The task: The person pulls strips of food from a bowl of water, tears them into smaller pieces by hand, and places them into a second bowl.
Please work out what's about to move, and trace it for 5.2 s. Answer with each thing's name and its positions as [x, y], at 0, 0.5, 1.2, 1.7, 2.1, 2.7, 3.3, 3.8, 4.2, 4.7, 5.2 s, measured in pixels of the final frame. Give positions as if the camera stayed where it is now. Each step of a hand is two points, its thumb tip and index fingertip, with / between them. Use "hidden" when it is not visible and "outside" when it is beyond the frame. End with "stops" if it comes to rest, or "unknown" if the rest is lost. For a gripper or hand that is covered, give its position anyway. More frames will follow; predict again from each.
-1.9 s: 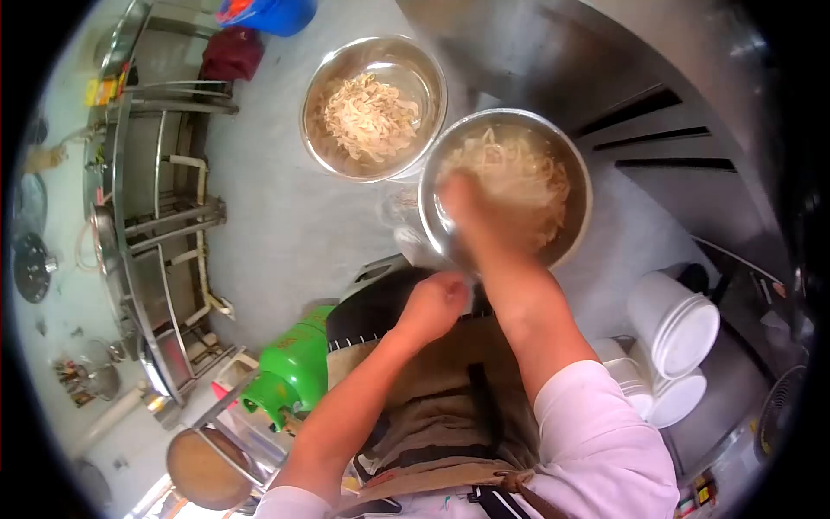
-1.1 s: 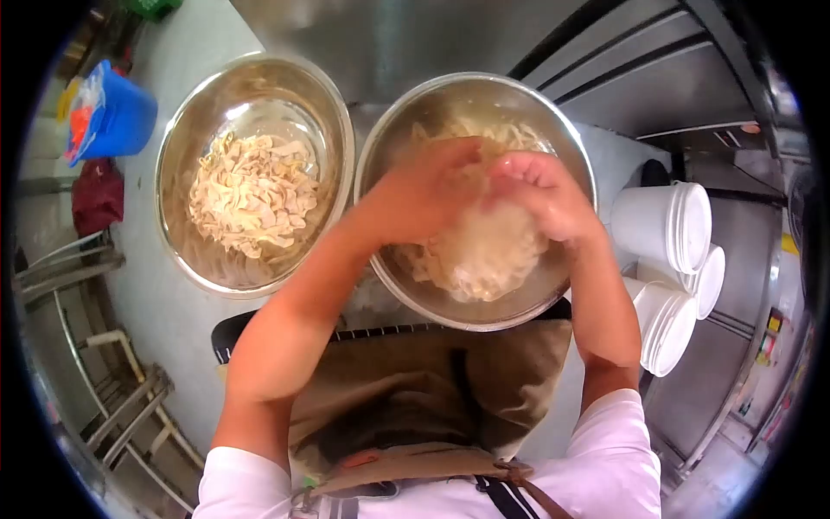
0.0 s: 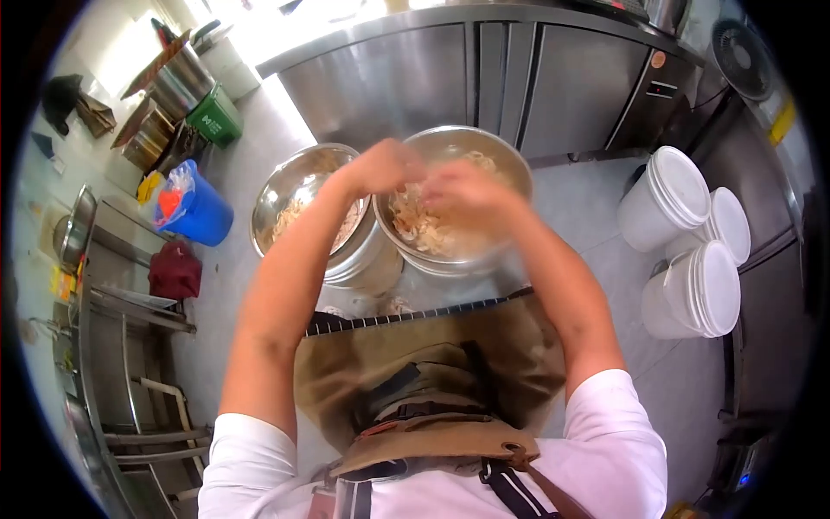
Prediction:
long pale food strip: [420, 182] [429, 177] [444, 177] [425, 175] [426, 182] [364, 168] [355, 147] [367, 60] [352, 82] [390, 149] [435, 150]
left hand: [422, 175]/[420, 179] [399, 180]/[402, 181] [424, 177]/[423, 186] [418, 182]/[424, 190] [418, 189]/[420, 194] [360, 169]/[364, 176] [354, 139]/[358, 142] outside/[355, 7] outside/[286, 5] [377, 108]/[385, 106] [431, 153]/[434, 157]
right hand: [430, 187]/[425, 194] [461, 179]/[454, 185] [464, 171]/[468, 182] [422, 186]/[418, 182] [431, 184]/[439, 188] [391, 297]/[389, 295] [373, 226]/[374, 217] [382, 96]/[378, 108] [413, 150]/[410, 161] [417, 124]/[418, 131] [451, 148]/[450, 148]

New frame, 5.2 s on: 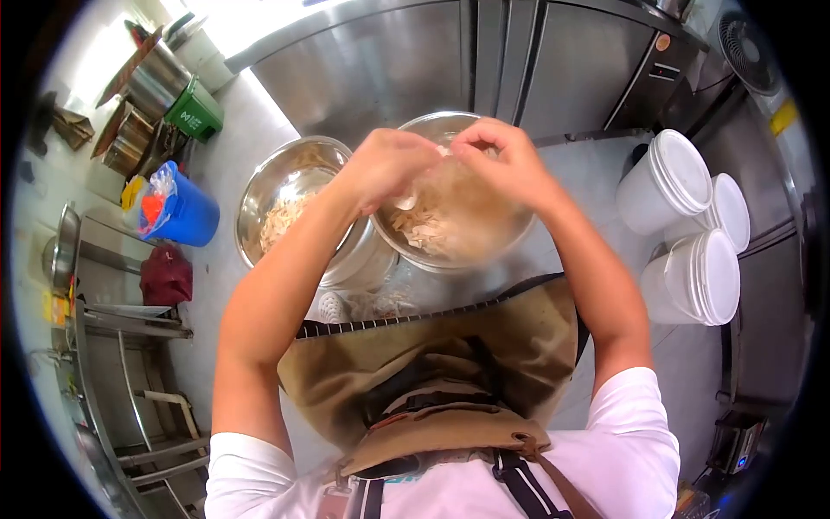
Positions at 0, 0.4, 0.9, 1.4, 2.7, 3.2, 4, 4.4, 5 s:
long pale food strip: [438, 153] [445, 157] [407, 164] [419, 111] [405, 41] [409, 31] [415, 16] [443, 83] [429, 90]
left hand: [434, 157]/[436, 161] [439, 170]/[440, 171] [400, 147]/[401, 153] [407, 82]/[401, 98] outside unknown
right hand: [457, 152]/[455, 150] [453, 164]/[457, 164] [466, 219]/[469, 217] [428, 91]/[424, 84] outside unknown

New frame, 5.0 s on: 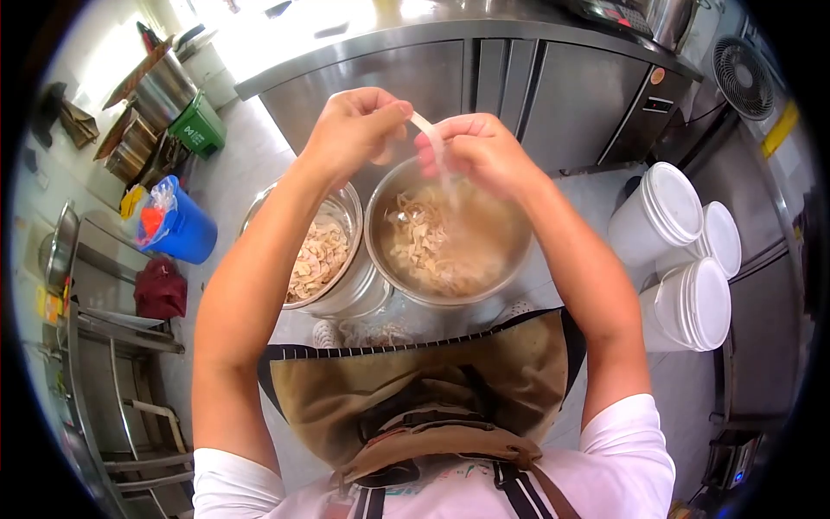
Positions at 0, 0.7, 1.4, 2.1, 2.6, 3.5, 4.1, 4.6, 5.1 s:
long pale food strip: [434, 141] [422, 154] [421, 167] [408, 169] [411, 172] [341, 213] [339, 199] [354, 164] [368, 207]
left hand: [408, 106]/[403, 120] [413, 130]/[408, 146] [398, 109]/[405, 121] [413, 145]/[396, 142] [402, 138]/[386, 138] [333, 185]/[337, 197] [331, 181]/[331, 187] [336, 135]/[322, 140] [329, 176]/[337, 168]
right hand: [445, 145]/[421, 144] [429, 151]/[411, 153] [436, 187]/[422, 183] [419, 173]/[414, 171] [429, 214]/[427, 224] [372, 327]/[378, 326] [370, 330]/[367, 322] [374, 193]/[372, 205] [426, 218]/[421, 230]

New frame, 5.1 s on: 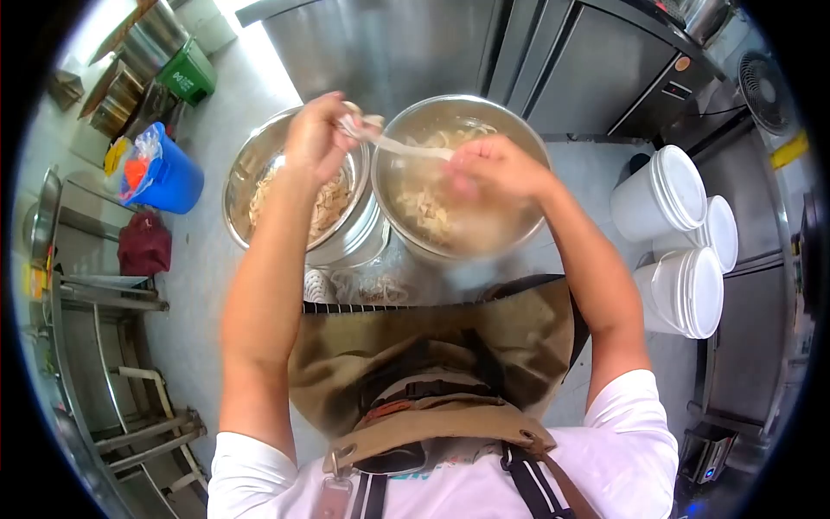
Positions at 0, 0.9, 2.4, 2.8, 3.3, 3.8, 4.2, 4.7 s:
long pale food strip: [389, 143] [453, 175] [419, 186] [419, 200] [413, 204] [419, 214] [383, 202] [311, 232]
left hand: [344, 104]/[355, 96] [451, 164]/[444, 170] [405, 156]/[412, 165] [419, 161]/[428, 169] [402, 171]/[413, 177] [424, 177]/[422, 182] [369, 164]/[386, 171] [297, 226]/[296, 223]
right hand: [456, 161]/[447, 173] [466, 175]/[454, 181] [454, 171]/[445, 168] [442, 180]/[442, 172] [451, 183]/[445, 181] [445, 181]/[445, 177] [458, 178]/[457, 179] [360, 294]/[360, 288]

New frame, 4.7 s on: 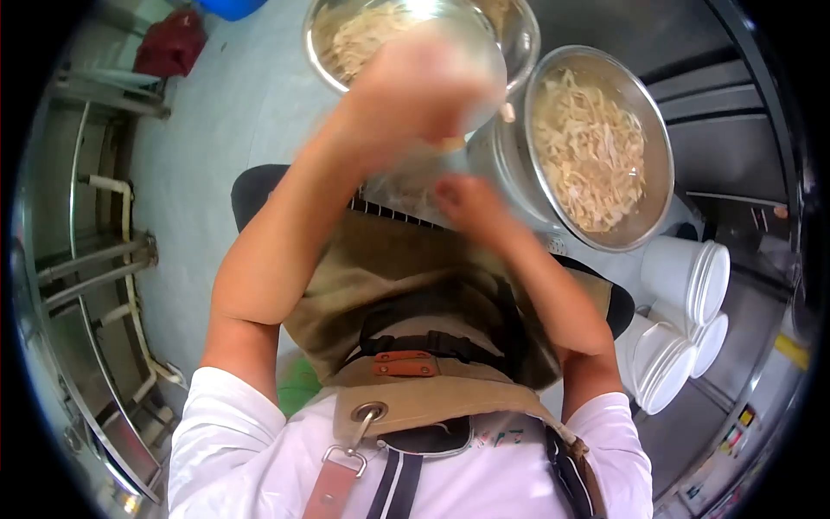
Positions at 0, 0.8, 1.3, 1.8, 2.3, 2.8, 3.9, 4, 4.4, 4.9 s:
long pale food strip: [501, 110] [494, 105] [438, 59] hidden hidden hidden hidden hidden hidden hidden
long pale food strip: hidden hidden hidden [666, 123] hidden hidden [755, 150] [771, 158] [780, 181] [791, 199]
left hand: [489, 90]/[477, 82] [492, 89]/[475, 76] [437, 46]/[431, 34] [498, 12]/[500, 5] [776, 133]/[766, 115] [785, 180]/[772, 160] [768, 146]/[752, 136] [782, 151]/[765, 147] [791, 168]/[777, 159] unknown
right hand: [440, 199]/[441, 192] [541, 130]/[532, 128] [602, 129]/[597, 129] [674, 111]/[669, 122] unknown

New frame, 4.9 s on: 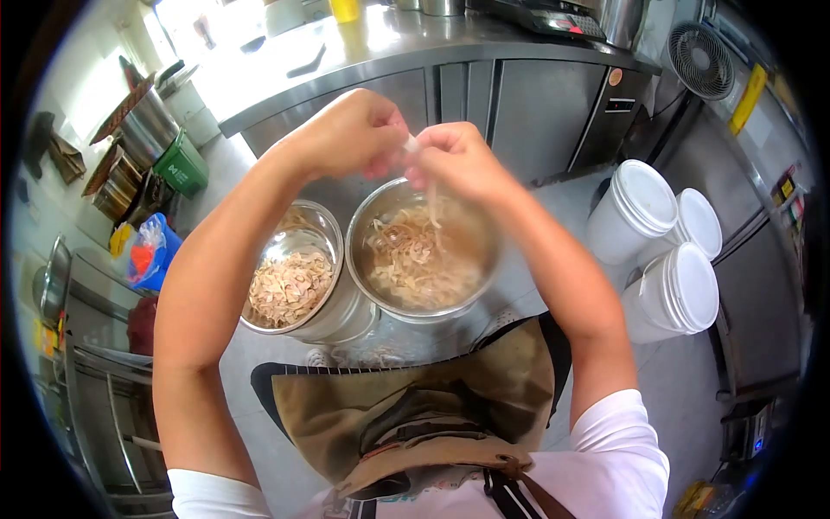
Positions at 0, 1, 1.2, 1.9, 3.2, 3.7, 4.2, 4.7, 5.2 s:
long pale food strip: [418, 156] [398, 128] [403, 160] [398, 165] [385, 156] [387, 151] [386, 143] [385, 115] [378, 122]
left hand: [403, 136]/[393, 149] [384, 113]/[381, 124] [381, 110]/[378, 119] [375, 123]/[370, 122] [369, 126]/[362, 125] [369, 124]/[360, 122] [352, 102]/[342, 101] [351, 61]/[338, 59] [327, 51]/[318, 51]
right hand: [417, 155]/[405, 163] [406, 145]/[396, 150] [399, 145]/[389, 149] [394, 141]/[390, 164] [391, 169]/[389, 180] [404, 177]/[404, 189] [411, 179]/[396, 173] [403, 150]/[390, 147] [400, 170]/[394, 178]

